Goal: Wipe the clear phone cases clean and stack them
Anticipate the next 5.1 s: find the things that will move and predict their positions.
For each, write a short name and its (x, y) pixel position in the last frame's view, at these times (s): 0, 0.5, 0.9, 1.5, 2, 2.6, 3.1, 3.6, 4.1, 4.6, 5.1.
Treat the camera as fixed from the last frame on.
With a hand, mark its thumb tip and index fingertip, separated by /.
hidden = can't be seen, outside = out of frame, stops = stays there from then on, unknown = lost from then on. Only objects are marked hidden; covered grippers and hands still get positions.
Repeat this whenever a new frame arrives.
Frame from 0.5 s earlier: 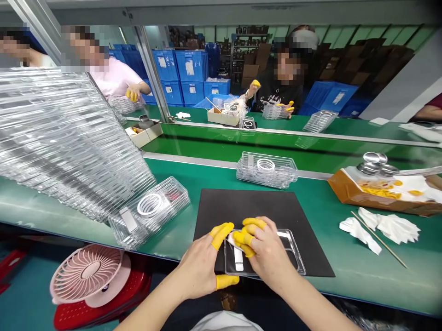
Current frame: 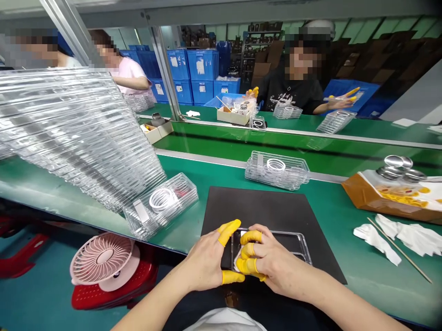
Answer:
clear phone case with white ring: (269, 253) (268, 252) (269, 253) (270, 256) (270, 256) (275, 231) (267, 211) (281, 305) (279, 301) (281, 300) (283, 294)
white cleaning wipe: (239, 262) (277, 254) (286, 246) (285, 249) (261, 266) (394, 218) (394, 167) (360, 197) (292, 294) (269, 294) (243, 273)
left hand: (242, 278)/(241, 228) (237, 275)/(241, 227) (235, 274)/(240, 228) (234, 271)/(241, 228) (236, 272)/(242, 230) (247, 230)/(237, 221) (250, 227)/(244, 192) (250, 329)/(245, 268) (250, 327)/(239, 265) (254, 330)/(243, 261) (260, 330)/(248, 260)
right hand: (255, 267)/(250, 278) (288, 258)/(274, 256) (288, 252)/(280, 250) (297, 260)/(286, 256) (273, 273)/(267, 283) (410, 218)/(398, 215) (393, 163)/(399, 170) (374, 202)/(366, 198) (315, 314)/(298, 305) (291, 310)/(273, 311) (260, 279)/(240, 276)

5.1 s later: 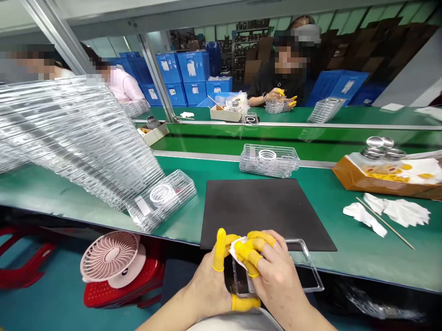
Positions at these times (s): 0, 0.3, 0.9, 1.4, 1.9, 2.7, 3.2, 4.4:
clear phone case with white ring: (275, 266) (274, 266) (274, 265) (276, 268) (281, 294) (274, 275) (274, 274) (276, 271)
white cleaning wipe: (238, 250) (239, 280) (257, 240) (323, 269) (341, 261) (277, 290) (304, 276) (267, 300)
left hand: (257, 300)/(242, 239) (255, 300)/(242, 241) (258, 300)/(240, 234) (256, 302)/(240, 237) (249, 318)/(242, 258) (251, 300)/(244, 247) (251, 299)/(244, 247) (253, 299)/(248, 245)
right hand: (253, 254)/(235, 252) (252, 283)/(234, 281) (274, 248)/(259, 246) (336, 284)/(328, 278) (348, 265)/(348, 259) (292, 285)/(273, 284) (311, 286)/(297, 281) (292, 299)/(272, 295)

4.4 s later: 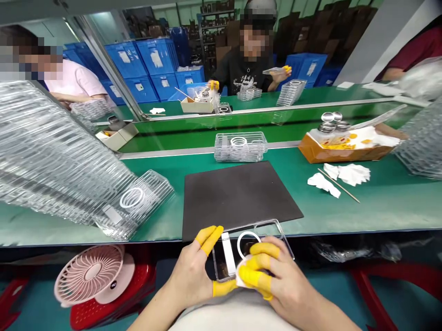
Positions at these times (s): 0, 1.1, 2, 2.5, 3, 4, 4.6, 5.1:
clear phone case with white ring: (251, 246) (252, 247) (251, 247) (253, 244) (252, 245) (252, 247) (244, 244) (134, 195)
white cleaning wipe: (244, 273) (256, 218) (261, 187) (237, 242) (231, 276) (297, 208) (265, 193) hidden
left hand: (234, 275)/(225, 230) (232, 274)/(222, 230) (242, 290)/(218, 223) (239, 282)/(226, 242) (240, 278)/(228, 240) (233, 274)/(213, 225) (224, 275)/(202, 223) (119, 220)/(87, 206)
right hand: (265, 267)/(247, 268) (267, 219)/(261, 225) (262, 189)/(263, 182) (245, 234)/(240, 238) (244, 282)/(227, 287) (303, 210)/(301, 207) (271, 192)/(268, 189) unknown

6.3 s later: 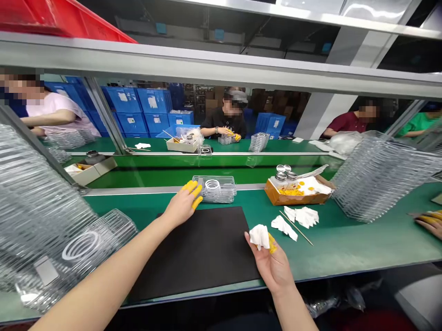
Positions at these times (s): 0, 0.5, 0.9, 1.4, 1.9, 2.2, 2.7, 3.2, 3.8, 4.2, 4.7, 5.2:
white cleaning wipe: (260, 236) (287, 173) (275, 175) (196, 260) (182, 269) (182, 285) (199, 271) (200, 263) (200, 268) (213, 264) (196, 257) (215, 261)
clear phone case with white ring: (213, 184) (214, 264) (212, 264) stops
left hand: (202, 199)/(203, 192) (188, 284)/(201, 271) (184, 297)/(184, 247) (184, 301)/(184, 251) (187, 301)/(186, 254) (187, 305)/(187, 252) (185, 305)/(186, 245) (183, 303)/(184, 244) (183, 304)/(185, 246) (181, 298)/(184, 245) (180, 292)/(184, 249) (181, 292)/(184, 253)
right hand: (263, 238)/(257, 236) (289, 174)/(293, 175) (280, 178)/(281, 186) (211, 259)/(200, 260) (189, 271)/(179, 283) (193, 284)/(189, 299) (206, 266)/(198, 273) (210, 266)/(201, 274) (208, 274)/(202, 283) (225, 266)/(214, 269) (207, 258)/(203, 262) (228, 267)/(220, 266)

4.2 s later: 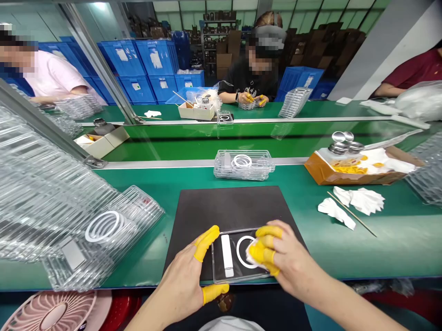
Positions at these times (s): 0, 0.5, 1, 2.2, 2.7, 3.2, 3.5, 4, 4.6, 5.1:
white cleaning wipe: (253, 252) (230, 240) (255, 248) (311, 250) (254, 246) (241, 258) (308, 227) (302, 218) (240, 246) (211, 284)
clear phone case with white ring: (249, 252) (250, 251) (249, 252) (251, 254) (251, 253) (252, 253) (256, 244) (243, 210) (254, 264) (252, 264)
left hand: (217, 280)/(217, 230) (215, 273)/(217, 232) (216, 273)/(217, 236) (215, 275)/(218, 237) (222, 286)/(221, 237) (223, 285)/(223, 238) (229, 267)/(224, 231) (225, 236)/(218, 196) (235, 298)/(218, 249) (236, 300)/(227, 255)
right hand: (270, 256)/(257, 259) (244, 243)/(240, 247) (272, 256)/(262, 254) (317, 256)/(311, 250) (265, 253)/(255, 251) (259, 258)/(246, 263) (314, 228)/(304, 222) (315, 217)/(304, 213) (252, 252)/(242, 253) (230, 281)/(205, 286)

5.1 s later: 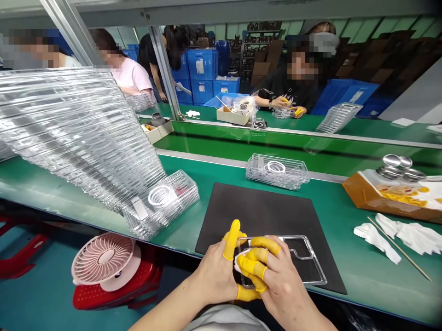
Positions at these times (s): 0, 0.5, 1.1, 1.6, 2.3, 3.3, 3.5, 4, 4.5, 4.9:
white cleaning wipe: (242, 262) (267, 284) (251, 242) (280, 224) (306, 234) stops
left hand: (257, 287)/(255, 245) (258, 293)/(254, 242) (250, 276)/(252, 223) (253, 285)/(252, 222) (255, 230)/(251, 234) (250, 227)/(245, 231) (251, 223)/(246, 228) (249, 231)/(253, 231) (243, 233)/(245, 237) (243, 226)/(248, 227)
right hand: (258, 265)/(238, 261) (282, 297)/(267, 290) (267, 239)/(257, 242) (287, 229)/(283, 224) (309, 236)/(314, 224) (306, 236)/(309, 226) stops

